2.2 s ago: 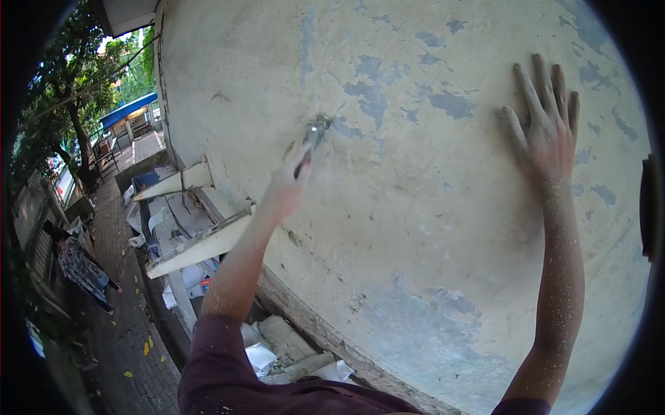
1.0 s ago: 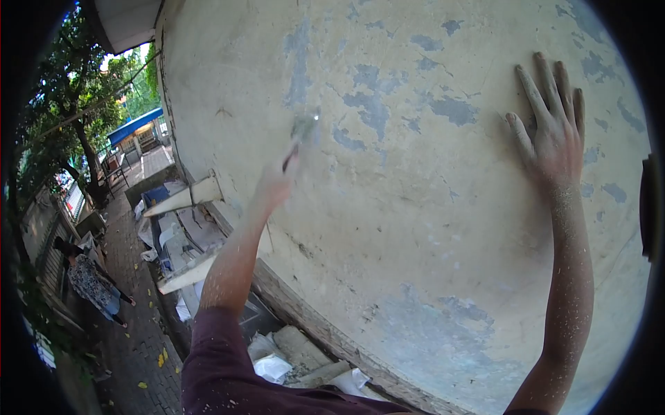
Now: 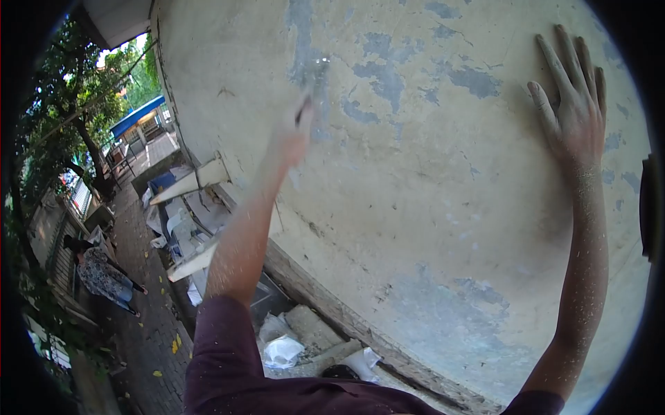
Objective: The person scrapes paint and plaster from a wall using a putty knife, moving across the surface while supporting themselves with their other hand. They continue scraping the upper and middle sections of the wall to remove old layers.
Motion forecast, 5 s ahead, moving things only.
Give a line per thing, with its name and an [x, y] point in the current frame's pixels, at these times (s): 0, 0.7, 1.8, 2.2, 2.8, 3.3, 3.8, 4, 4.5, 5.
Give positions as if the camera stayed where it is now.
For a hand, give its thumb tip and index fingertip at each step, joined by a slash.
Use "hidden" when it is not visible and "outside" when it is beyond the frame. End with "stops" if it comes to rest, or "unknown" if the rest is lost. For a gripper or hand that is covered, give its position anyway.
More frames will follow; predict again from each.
metal putty knife with dark handle: [311, 86] [310, 46] [323, 191] [311, 26] [277, 66] [303, 169] [343, 179] [364, 197] [362, 226] [349, 172]
left hand: [310, 109]/[308, 91] [312, 83]/[309, 68] [315, 214]/[315, 194] [313, 57]/[308, 46] [282, 77]/[275, 72] [295, 186]/[298, 170] [339, 199]/[339, 179] [362, 216]/[361, 194] [359, 250]/[357, 230] [352, 194]/[346, 173]

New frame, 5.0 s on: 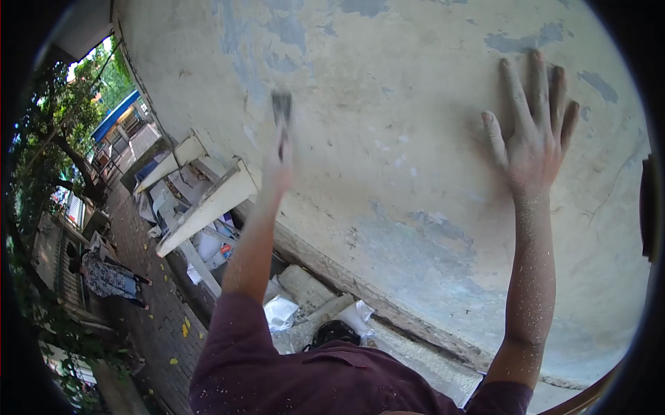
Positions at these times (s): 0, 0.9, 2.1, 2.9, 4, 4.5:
metal putty knife with dark handle: [283, 118] [294, 68] [335, 22] [334, 116] [352, 189] [358, 178]
left hand: [287, 138]/[281, 120] [300, 105]/[292, 80] [336, 74]/[328, 46] [338, 143]/[331, 118] [355, 210]/[349, 189] [357, 198]/[356, 173]

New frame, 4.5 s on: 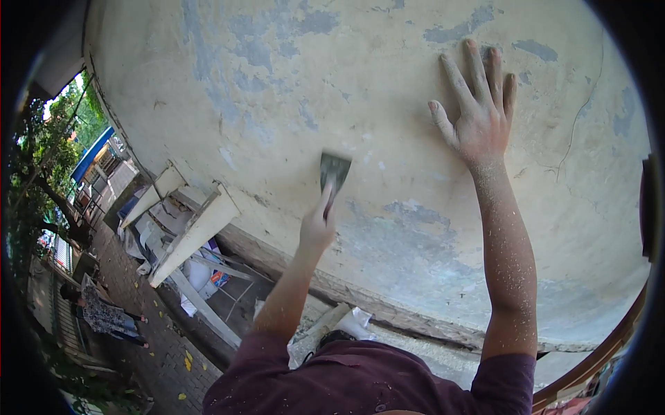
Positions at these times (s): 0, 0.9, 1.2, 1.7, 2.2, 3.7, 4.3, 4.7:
metal putty knife with dark handle: [331, 179] [321, 181] [359, 22] [392, 57] [395, 223] [470, 268] [541, 156] [563, 155]
left hand: [333, 199]/[329, 176] [324, 204]/[319, 179] [359, 69]/[354, 35] [395, 103]/[386, 67] [397, 244]/[394, 221] [445, 272]/[446, 253] [400, 152]/[372, 120] [397, 160]/[371, 127]
right hand: [433, 98]/[445, 55] [437, 104]/[451, 62] [442, 116]/[458, 76] [458, 285]/[471, 260] [480, 301]/[491, 281] [473, 275]/[458, 281] [542, 172]/[524, 199] [569, 150]/[548, 176]

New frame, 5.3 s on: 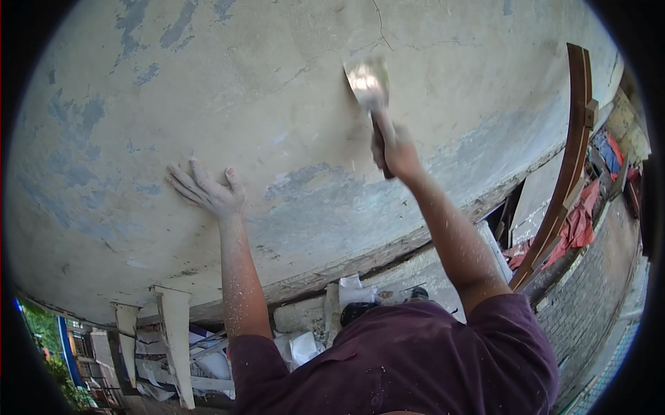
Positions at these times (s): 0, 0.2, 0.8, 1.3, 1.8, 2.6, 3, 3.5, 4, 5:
metal putty knife with dark handle: [374, 106] [380, 187] [364, 189] [339, 203] [367, 170] [405, 200] [415, 185] [432, 155] [433, 169] [341, 225]
right hand: [378, 115]/[377, 145] [385, 191]/[383, 212] [365, 193]/[364, 205] [336, 205]/[335, 219] [372, 186]/[363, 205] [404, 202]/[401, 211] [418, 189]/[412, 203] [436, 164]/[429, 175] [436, 175]/[432, 187] [341, 225]/[338, 236]

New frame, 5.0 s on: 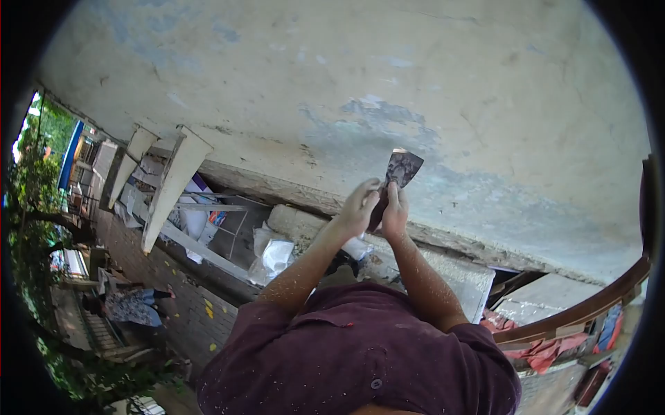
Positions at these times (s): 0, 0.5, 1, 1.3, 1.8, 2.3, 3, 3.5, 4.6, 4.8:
metal putty knife with dark handle: [394, 182] [306, 144] [268, 134] [264, 136] [252, 104] [254, 90] [287, 154] [296, 159] [291, 154] [299, 170]
left hand: [375, 192]/[373, 175] [303, 158]/[308, 167] [264, 146]/[271, 153] [267, 149]/[263, 145] [249, 119]/[259, 127] [248, 110]/[260, 118] [281, 163]/[286, 170] [290, 164]/[296, 172] [287, 164]/[293, 171] [295, 177]/[299, 183]
right hand: [394, 182]/[383, 189] [381, 111]/[409, 79] [379, 83]/[413, 51] [378, 81]/[413, 50] [293, 55]/[313, 11] [282, 57]/[299, 15] [279, 58]/[295, 13] [282, 57]/[297, 13] [279, 56]/[301, 14] [283, 56]/[304, 14]

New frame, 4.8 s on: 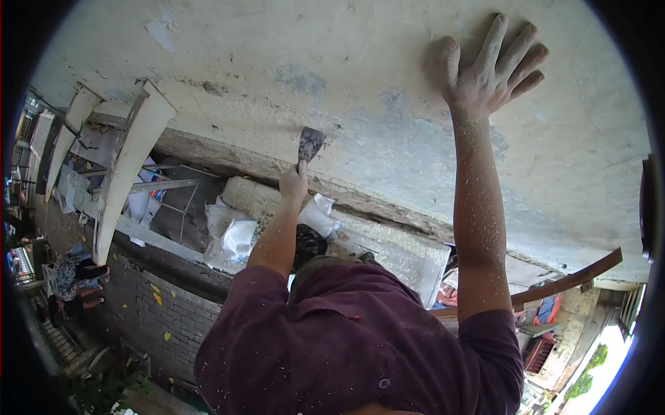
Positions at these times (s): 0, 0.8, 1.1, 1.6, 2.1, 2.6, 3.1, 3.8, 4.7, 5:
metal putty knife with dark handle: [308, 150] [335, 146] [306, 152] [292, 129] [268, 112] [270, 121] [255, 117] [352, 59] [284, 106] [318, 12]
left hand: [304, 159]/[303, 164] [329, 155]/[322, 162] [306, 160]/[306, 167] [287, 139]/[291, 146] [270, 129]/[264, 121] [269, 135]/[269, 142] [253, 124]/[254, 131] [331, 82]/[322, 95] [284, 112]/[288, 122] [301, 41]/[300, 57]

